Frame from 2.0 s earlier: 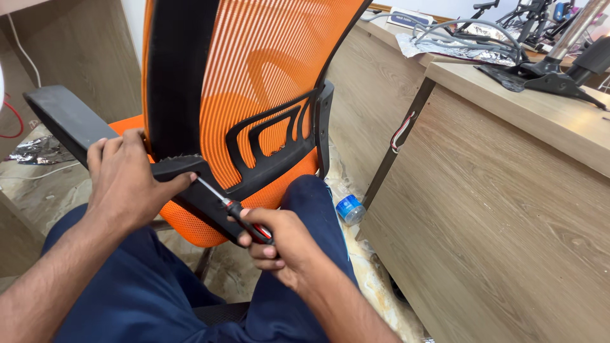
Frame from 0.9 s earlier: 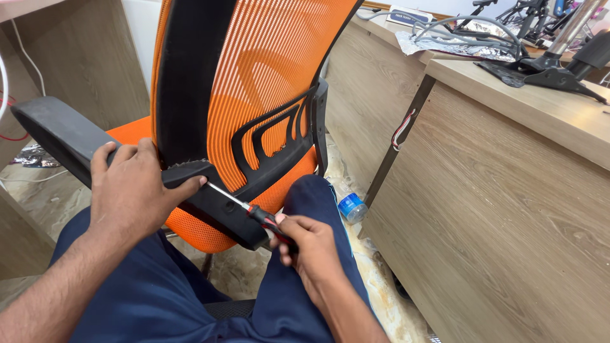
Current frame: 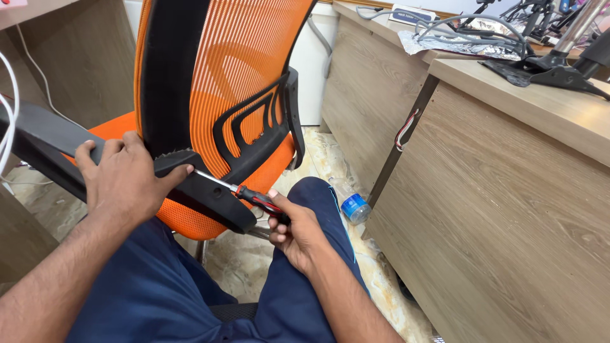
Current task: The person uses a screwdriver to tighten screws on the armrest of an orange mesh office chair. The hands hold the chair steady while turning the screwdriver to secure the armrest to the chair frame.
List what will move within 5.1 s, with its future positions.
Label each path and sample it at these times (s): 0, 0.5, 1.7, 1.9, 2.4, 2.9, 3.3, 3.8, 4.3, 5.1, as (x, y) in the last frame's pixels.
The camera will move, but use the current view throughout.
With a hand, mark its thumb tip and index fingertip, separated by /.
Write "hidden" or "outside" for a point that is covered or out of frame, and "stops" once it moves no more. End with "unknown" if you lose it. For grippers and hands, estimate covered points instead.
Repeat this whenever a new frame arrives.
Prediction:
left hand: (189, 171)/(133, 144) (190, 171)/(140, 152) (193, 172)/(147, 150) (193, 172)/(148, 149) (194, 173)/(153, 152) (192, 175)/(155, 153) (189, 179)/(157, 149) (190, 177)/(153, 148) (185, 177)/(149, 149) (185, 179)/(148, 151)
right hand: (275, 191)/(268, 206) (286, 190)/(271, 226) (285, 198)/(266, 229) (281, 199)/(265, 228) (267, 209)/(266, 216) (272, 210)/(270, 209) (286, 198)/(266, 226) (267, 198)/(261, 216) (254, 215)/(247, 204) (263, 197)/(252, 220)

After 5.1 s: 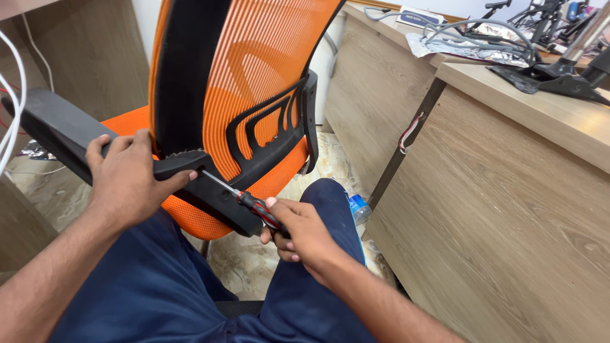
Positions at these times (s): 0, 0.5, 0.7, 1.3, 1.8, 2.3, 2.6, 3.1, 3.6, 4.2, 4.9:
right hand: (271, 198)/(259, 221) (271, 197)/(264, 202) (284, 203)/(274, 222) (282, 206)/(267, 228) (281, 209)/(263, 228) (275, 205)/(268, 223) (270, 210)/(273, 198) (267, 215)/(271, 199) (272, 212)/(271, 202) (286, 202)/(274, 204) (289, 203)/(270, 220)

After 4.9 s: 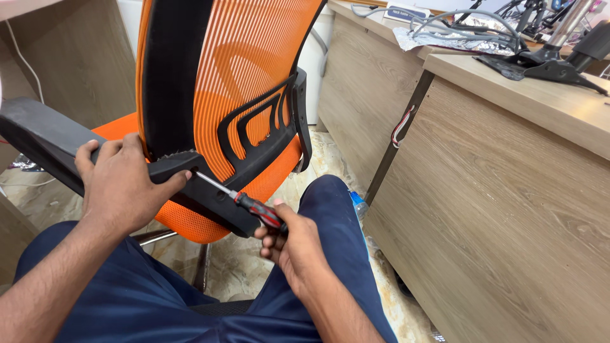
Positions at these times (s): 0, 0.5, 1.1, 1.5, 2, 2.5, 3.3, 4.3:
right hand: (281, 200)/(263, 218) (274, 206)/(263, 211) (287, 201)/(266, 214) (271, 213)/(269, 202) (283, 209)/(274, 203) (282, 204)/(270, 222) (269, 215)/(268, 206) (278, 201)/(268, 221)

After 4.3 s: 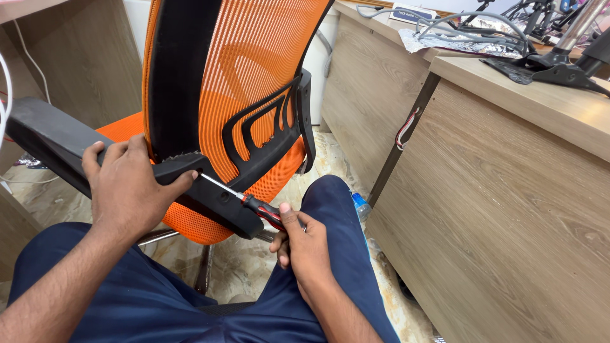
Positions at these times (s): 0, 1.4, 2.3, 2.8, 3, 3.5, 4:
left hand: (191, 179)/(151, 154) (190, 179)/(152, 151) (183, 194)/(151, 138) (183, 194)/(152, 136) (185, 195)/(152, 140) stops
right hand: (284, 204)/(272, 224) (300, 202)/(285, 214) (304, 222)/(309, 200) (306, 213)/(293, 217) (307, 208)/(294, 229) (298, 217)/(297, 208) (296, 218)/(298, 205)

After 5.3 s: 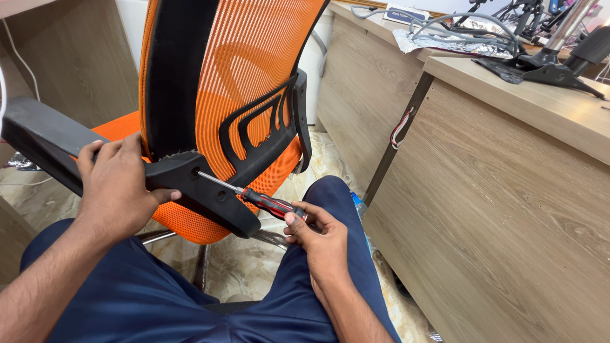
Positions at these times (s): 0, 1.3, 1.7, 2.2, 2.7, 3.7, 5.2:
red and black screwdriver: (251, 195) (250, 197) (249, 199) (259, 203) (274, 217) (252, 224) (267, 200)
left hand: (181, 195)/(151, 145) (182, 195)/(151, 145) (182, 196)/(151, 146) (194, 185)/(145, 140) (212, 202)/(196, 193) (214, 200)/(203, 196) (149, 194)/(45, 178)
right hand: (289, 215)/(291, 204) (284, 218)/(288, 206) (293, 207)/(282, 224) (290, 228)/(293, 211) (316, 218)/(311, 217) (267, 244)/(266, 229) (291, 217)/(281, 206)

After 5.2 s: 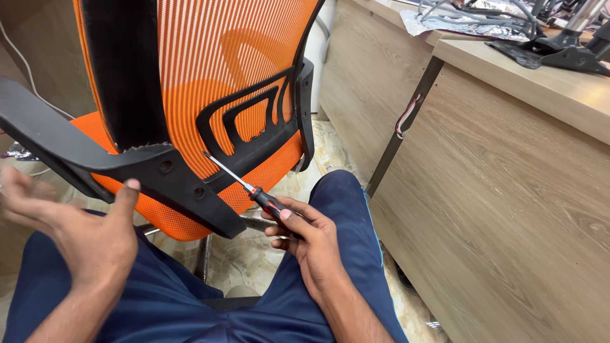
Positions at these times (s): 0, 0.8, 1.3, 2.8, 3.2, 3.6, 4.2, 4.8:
red and black screwdriver: (259, 195) (221, 204) (220, 212) (219, 208) (216, 206) (211, 211) stops
left hand: (137, 191)/(24, 175) (161, 180)/(110, 149) (165, 178)/(113, 154) (165, 184)/(118, 156) (165, 181)/(116, 154) (163, 183)/(115, 160) stops
right hand: (285, 212)/(275, 201) (241, 225)/(240, 206) (234, 239)/(231, 221) (233, 232)/(226, 226) (237, 210)/(232, 222) (216, 223)/(213, 220) (215, 236)/(221, 211) (217, 227)/(218, 209)

